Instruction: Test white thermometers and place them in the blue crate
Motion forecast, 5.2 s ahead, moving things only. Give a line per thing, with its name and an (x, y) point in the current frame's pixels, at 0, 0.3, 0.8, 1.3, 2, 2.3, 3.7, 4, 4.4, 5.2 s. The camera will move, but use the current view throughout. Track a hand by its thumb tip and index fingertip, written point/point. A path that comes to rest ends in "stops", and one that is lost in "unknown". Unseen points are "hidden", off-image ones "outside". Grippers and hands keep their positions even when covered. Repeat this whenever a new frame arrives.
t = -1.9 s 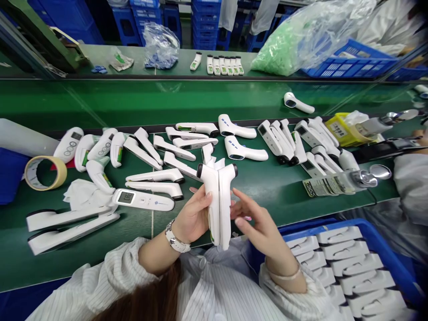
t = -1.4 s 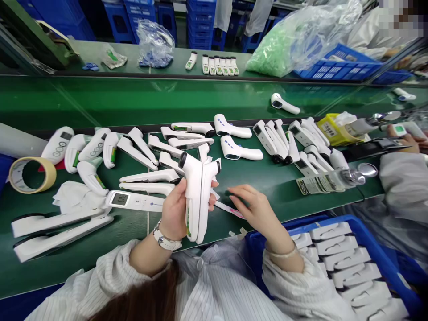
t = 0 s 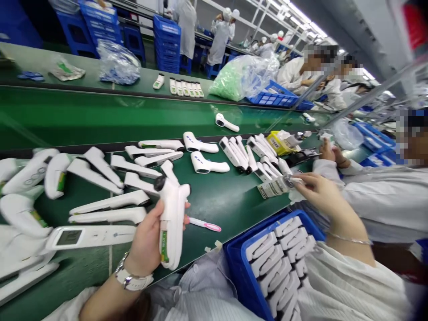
white thermometer with black tip: (168, 220) (172, 225) (172, 227) (169, 229) (173, 235) (172, 235) (175, 234) (168, 227) (164, 228) (154, 217)
white thermometer with black tip: (179, 223) (185, 220) (185, 225) (175, 252) (180, 248) (179, 248) (184, 244) (182, 228) (177, 226) (169, 216)
white wiping cloth: (295, 189) (298, 185) (197, 224) (161, 223) (160, 224) (160, 231) (172, 217) (168, 297) (207, 218) (207, 217)
white thermometer with blue buttons: (226, 123) (226, 123) (226, 123) (226, 123) (226, 123) (226, 123) (226, 123) (226, 123) (226, 123) (140, 121)
left hand: (168, 202)/(183, 197) (169, 202)/(191, 203) (172, 203)/(193, 213) (174, 205)/(185, 211) (181, 210)/(191, 219) (179, 211)/(191, 216) (181, 211)/(194, 218) (168, 204)/(192, 211) (165, 204)/(186, 213) (149, 198)/(178, 193)
right hand: (297, 183)/(292, 180) (294, 181)/(295, 178) (215, 217)/(205, 212) (188, 221)/(173, 219) (186, 230)/(171, 228) (187, 233)/(175, 229) (189, 224)/(178, 218) (190, 299)/(174, 300) (222, 217)/(213, 208) (148, 130)/(151, 128)

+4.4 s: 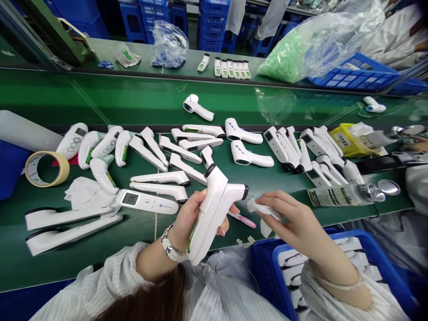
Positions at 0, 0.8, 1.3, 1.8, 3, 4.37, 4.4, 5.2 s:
white thermometer with black tip: (207, 212) (199, 199) (210, 221) (211, 225) (211, 217) (220, 203) (220, 203) (210, 199)
white thermometer with black tip: (221, 214) (215, 203) (226, 219) (228, 224) (224, 215) (235, 200) (235, 200) (234, 205)
white thermometer with blue buttons: (197, 109) (184, 103) (254, 177) (260, 178) stops
left hand: (208, 189)/(231, 203) (196, 181)/(223, 181) (210, 194)/(234, 203) (212, 199)/(240, 215) (214, 195)/(233, 194) (218, 196)/(223, 182) (218, 196)/(223, 182) (204, 183)/(213, 173)
right hand: (264, 215)/(256, 204) (191, 115)/(194, 113) (272, 191)/(267, 178) (236, 204)/(232, 205) (249, 212)/(242, 194) (235, 222)/(228, 212) (235, 222)/(228, 212) (238, 225)/(234, 214)

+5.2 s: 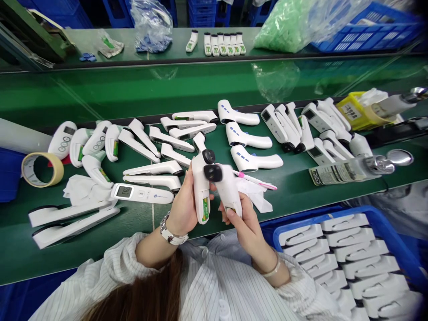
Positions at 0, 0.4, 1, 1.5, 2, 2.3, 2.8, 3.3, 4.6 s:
white thermometer with black tip: (227, 190) (231, 197) (230, 192) (234, 193) (235, 195) (235, 196) (230, 195) (238, 191) (230, 191)
left hand: (192, 169)/(204, 160) (208, 179)/(201, 161) (211, 184)/(209, 169) (210, 184)/(209, 169) (212, 185)/(210, 170) (211, 185)/(209, 169) (194, 173)/(217, 185) (192, 173)/(214, 174) (207, 182)/(211, 178)
right hand: (231, 209)/(228, 199) (234, 202)/(232, 184) (235, 202)/(229, 189) (240, 207)/(228, 187) (240, 211)/(227, 188) (240, 210)/(227, 189) (232, 193)/(227, 186) (244, 190)/(227, 185) (228, 196)/(217, 190)

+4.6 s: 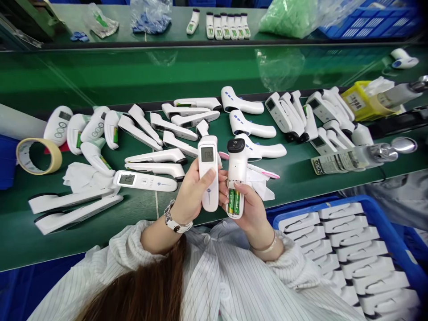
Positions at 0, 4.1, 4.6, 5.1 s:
white thermometer with display: hidden (279, 108) (295, 115) (246, 174)
right hand: (234, 182)/(223, 176) (276, 119)/(284, 120) (298, 110)/(280, 120) (240, 168)/(226, 164)

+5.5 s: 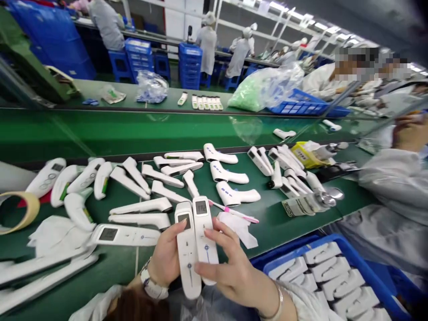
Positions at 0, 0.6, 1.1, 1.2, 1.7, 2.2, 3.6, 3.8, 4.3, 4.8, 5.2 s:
white thermometer with blue buttons: (284, 134) (284, 134) (284, 134) (284, 134) (284, 134) (284, 134) (284, 134) (284, 134) (236, 138) (227, 144) (228, 155)
white thermometer with display: (187, 248) (189, 244) (189, 244) (189, 244) (190, 244) (188, 242) (187, 233) (187, 236) (185, 225) (182, 216) (181, 236)
white thermometer with display: (206, 239) (206, 237) (206, 236) (206, 237) (206, 235) (205, 233) (200, 231) (199, 235) (197, 223) (195, 213) (191, 232)
left hand: (192, 221)/(210, 218) (177, 207)/(207, 206) (177, 206)/(208, 207) (177, 206)/(208, 208) (180, 207)/(209, 210) (178, 206)/(205, 205) (193, 220)/(195, 208) (186, 215)/(198, 213) unknown
right hand: (215, 265)/(200, 261) (212, 264)/(210, 233) (218, 251)/(213, 237) (218, 249)/(212, 237) (209, 237)/(216, 210) (205, 268)/(198, 237) (205, 274)/(204, 233) (228, 198)/(222, 190) (229, 138)/(233, 133) (221, 145)/(225, 140) (226, 162)/(229, 156)

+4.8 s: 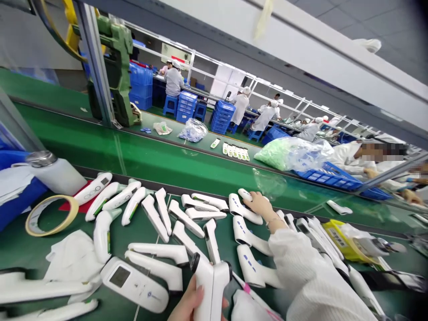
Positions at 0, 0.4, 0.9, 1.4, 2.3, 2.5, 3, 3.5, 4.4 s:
white wiping cloth: (249, 309) (249, 309) outside outside outside outside outside outside outside
white thermometer with blue buttons: (249, 197) (253, 216) (259, 228) stops
white thermometer with display: (204, 287) outside outside (210, 312) (205, 311) (204, 314) (204, 312) (199, 312) (209, 317)
white thermometer with display: (220, 289) outside outside (228, 302) (223, 300) (219, 313) (220, 304) (213, 315) (229, 313)
left hand: (200, 276)/(213, 274) (200, 277)/(217, 281) (207, 283)/(224, 287) (210, 285)/(228, 299) (204, 281)/(227, 297) (200, 274)/(227, 299) (201, 275)/(226, 296) (196, 271)/(224, 287) (218, 295)/(216, 274)
right hand: (245, 199)/(250, 194) (252, 224)/(254, 216) outside/(247, 320) outside outside outside outside outside/(231, 320) outside/(216, 315)

